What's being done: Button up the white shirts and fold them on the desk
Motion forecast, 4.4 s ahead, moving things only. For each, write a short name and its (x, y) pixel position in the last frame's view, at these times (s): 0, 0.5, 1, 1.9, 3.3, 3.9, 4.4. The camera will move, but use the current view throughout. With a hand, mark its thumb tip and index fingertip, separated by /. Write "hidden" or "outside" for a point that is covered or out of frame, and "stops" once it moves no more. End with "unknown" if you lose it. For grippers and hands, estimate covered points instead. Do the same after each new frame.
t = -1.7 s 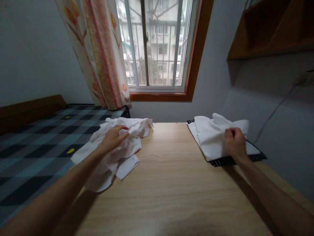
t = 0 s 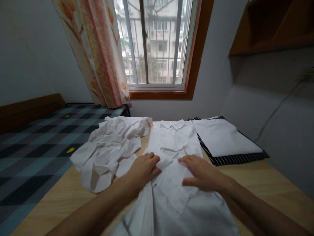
left hand: (159, 170)/(158, 164) (76, 126)/(74, 132) (136, 147)/(134, 137) (170, 142)/(168, 144) (172, 136)/(172, 137) stops

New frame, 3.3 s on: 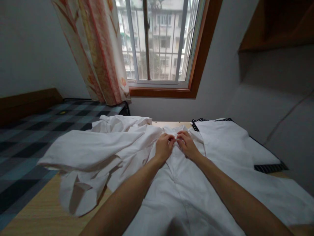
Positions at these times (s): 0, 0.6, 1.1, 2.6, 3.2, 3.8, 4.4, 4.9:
left hand: (174, 140)/(175, 140) (176, 140)/(172, 141) (177, 141)/(174, 142) (178, 143)/(175, 140) (176, 148)/(177, 148) (174, 146)/(175, 148) (172, 141)/(171, 142) (174, 144)/(172, 144)
right hand: (177, 139)/(176, 141) (177, 142)/(176, 142) (176, 141)/(176, 143) (179, 139)/(178, 143) (194, 130)/(191, 134) (188, 126)/(187, 129) (176, 142)/(175, 141) (176, 144)/(176, 143)

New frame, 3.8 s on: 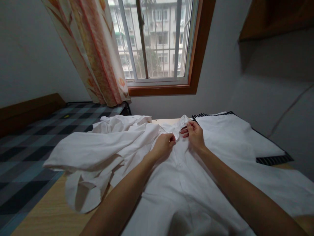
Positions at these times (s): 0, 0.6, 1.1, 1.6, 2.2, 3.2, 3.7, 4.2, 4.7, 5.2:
white shirt: (179, 178) (179, 177) (179, 179) (180, 180) (180, 179) (180, 180) (182, 185) (182, 182) (179, 182) (181, 180)
left hand: (175, 143)/(176, 144) (172, 138)/(171, 139) (174, 141)/(173, 141) (175, 141)/(173, 142) (175, 139)/(176, 141) (173, 140)/(174, 139) (174, 139)/(174, 141) (178, 145)/(176, 147) (175, 148)/(172, 146) (179, 151)/(176, 146)
right hand: (186, 122)/(186, 125) (176, 139)/(175, 138) (176, 140)/(176, 139) (176, 140)/(177, 142) (178, 138)/(178, 141) (182, 136)/(181, 139) (193, 132)/(191, 134) (181, 111)/(179, 113) (178, 157)/(177, 160) (179, 147)/(179, 146)

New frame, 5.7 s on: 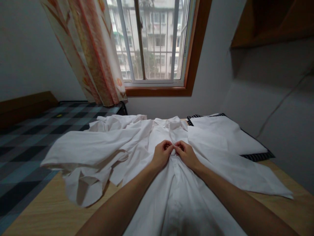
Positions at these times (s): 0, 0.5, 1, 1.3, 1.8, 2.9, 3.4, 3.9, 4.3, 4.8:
left hand: (175, 147)/(173, 147) (174, 147)/(175, 147) (166, 141)/(166, 142) (178, 155)/(175, 155) (174, 153)/(169, 152) (178, 155)/(175, 157) (176, 156)/(174, 152) (159, 144)/(161, 144) (178, 158)/(174, 161) (171, 159)/(170, 156)
right hand: (174, 147)/(175, 148) (175, 146)/(175, 148) (182, 136)/(182, 140) (179, 125)/(179, 129) (176, 156)/(175, 154) (180, 154)/(178, 155) (177, 155)/(177, 156) (192, 137)/(192, 140) (188, 125)/(188, 127) (177, 160)/(176, 158)

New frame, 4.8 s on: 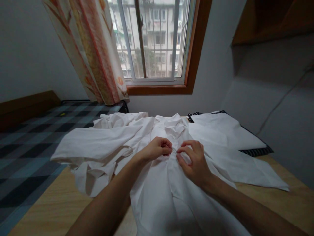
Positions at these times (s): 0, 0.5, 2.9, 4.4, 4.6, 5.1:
white shirt: (173, 172) (174, 170) (177, 166) hidden (99, 144) (105, 148)
white shirt: (235, 134) (235, 134) (235, 134) (235, 134) (225, 130) (179, 177)
left hand: (172, 153)/(171, 151) (176, 154)/(175, 153) (172, 189)/(171, 147) unknown
right hand: (178, 154)/(177, 152) (178, 153)/(178, 154) (189, 160)/(183, 161) (227, 131)/(235, 130) (236, 132)/(238, 136) (207, 204)/(206, 198)

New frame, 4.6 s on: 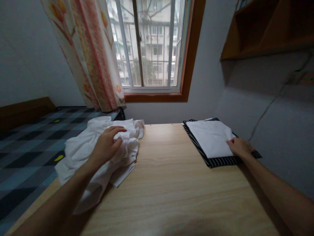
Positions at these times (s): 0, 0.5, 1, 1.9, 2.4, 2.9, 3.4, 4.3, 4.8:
white shirt: (97, 152) (104, 155) stops
white shirt: (213, 138) (173, 183) (178, 181) (174, 171) (180, 180) (188, 181) (186, 179) (182, 170) (183, 171)
left hand: (120, 140)/(127, 134) (156, 137)/(165, 141) (158, 149)/(160, 148) (170, 171)/(168, 160) unknown
right hand: (228, 139)/(230, 142) (201, 212)/(200, 206) (204, 145)/(200, 144) (193, 166)/(193, 162) (231, 164)/(224, 162) (218, 144)/(213, 143) (183, 147)/(182, 144) (179, 141)/(179, 143) (179, 140)/(179, 142)

